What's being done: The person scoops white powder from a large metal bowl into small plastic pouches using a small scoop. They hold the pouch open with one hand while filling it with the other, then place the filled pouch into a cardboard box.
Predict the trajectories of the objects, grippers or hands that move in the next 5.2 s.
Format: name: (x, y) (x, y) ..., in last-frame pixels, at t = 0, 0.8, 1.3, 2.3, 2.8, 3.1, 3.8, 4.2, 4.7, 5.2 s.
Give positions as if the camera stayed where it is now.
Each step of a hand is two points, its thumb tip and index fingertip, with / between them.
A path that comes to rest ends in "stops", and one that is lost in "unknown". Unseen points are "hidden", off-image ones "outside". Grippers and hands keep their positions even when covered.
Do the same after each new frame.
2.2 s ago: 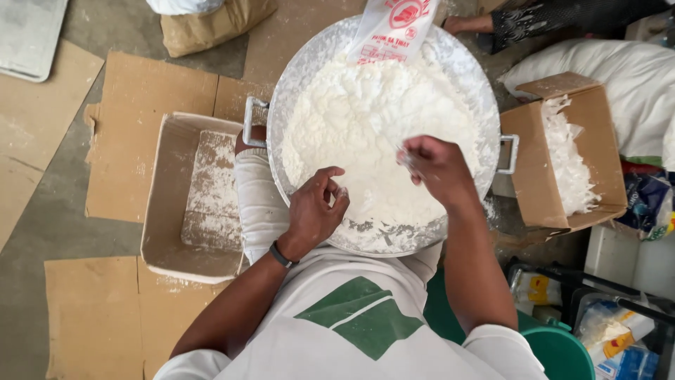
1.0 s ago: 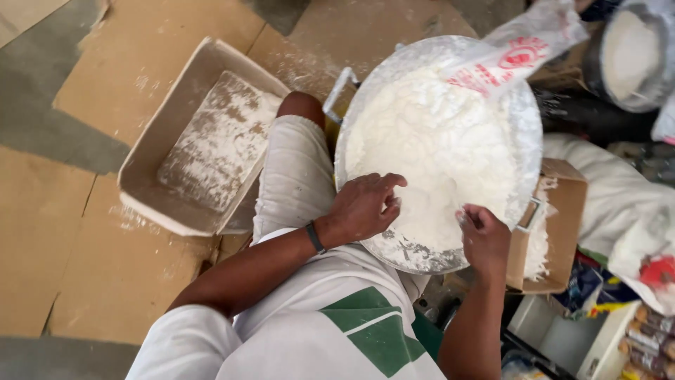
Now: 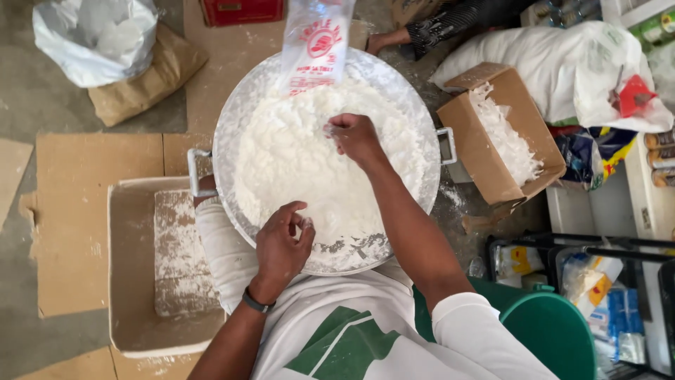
small clear plastic scoop: (320, 129) (364, 181) (366, 197) (362, 203) (355, 217) (343, 178) (336, 182) (341, 175) (306, 163) (353, 184)
right hand: (330, 130)/(328, 126) (378, 196)/(377, 196) (381, 209)/(379, 206) (386, 221)/(379, 214) (367, 218)/(364, 214) (352, 180)/(353, 177) (360, 195)/(351, 190) (351, 182)/(350, 179) (326, 174)/(321, 169) (372, 197)/(367, 193)

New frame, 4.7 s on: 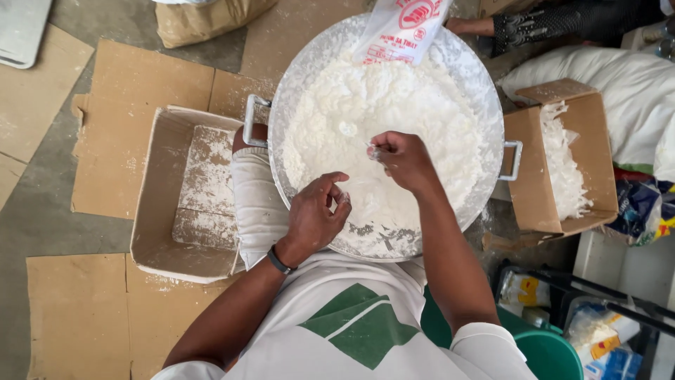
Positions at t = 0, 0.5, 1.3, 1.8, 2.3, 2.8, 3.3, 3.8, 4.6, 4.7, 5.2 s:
small clear plastic scoop: (359, 139) (404, 175) (388, 191) (363, 150) (392, 194) (366, 159) (398, 179) (386, 168) (406, 195) (404, 189) (373, 170)
right hand: (376, 156)/(372, 149) (420, 194)/(416, 188) (413, 200)/(406, 192) (373, 158)/(371, 152) (413, 199)/(404, 192) (376, 170)/(371, 163) (417, 196)/(413, 187) (396, 172)/(394, 167) (423, 198)/(419, 193) (416, 190)/(414, 186) (388, 181)/(385, 175)

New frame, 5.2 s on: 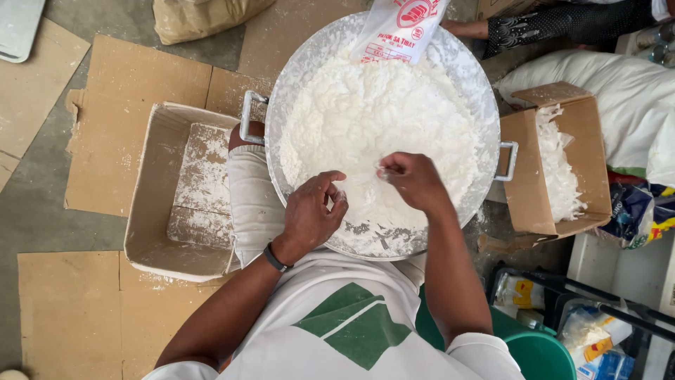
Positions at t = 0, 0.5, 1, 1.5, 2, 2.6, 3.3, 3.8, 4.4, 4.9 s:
small clear plastic scoop: (369, 165) (393, 181) (378, 161) (370, 160) (392, 169) (380, 167) (359, 144) (409, 194) (401, 227) (396, 229)
right hand: (385, 176)/(381, 170) (411, 185)/(406, 180) (391, 171)/(387, 168) (386, 172)/(383, 166) (403, 172)/(402, 165) (398, 181)/(393, 177) (372, 151)/(369, 147) (421, 204)/(418, 196) (411, 229)/(408, 222) (414, 241)/(405, 227)

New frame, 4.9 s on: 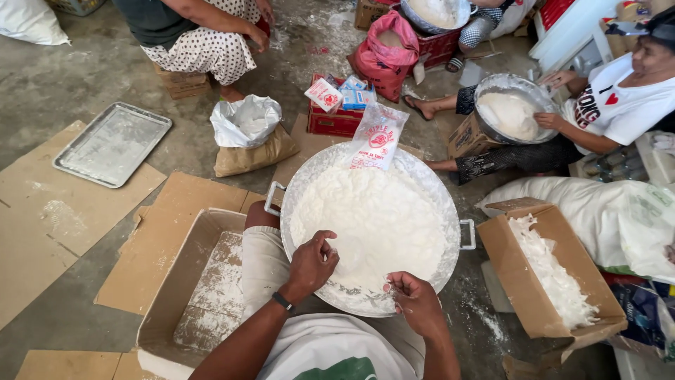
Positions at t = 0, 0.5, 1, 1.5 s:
small clear plastic scoop: (378, 283) (368, 277) (376, 265) (376, 258)
right hand: (393, 292)/(385, 281) (376, 281)/(375, 276) (390, 274)/(385, 268) (385, 261)/(388, 261)

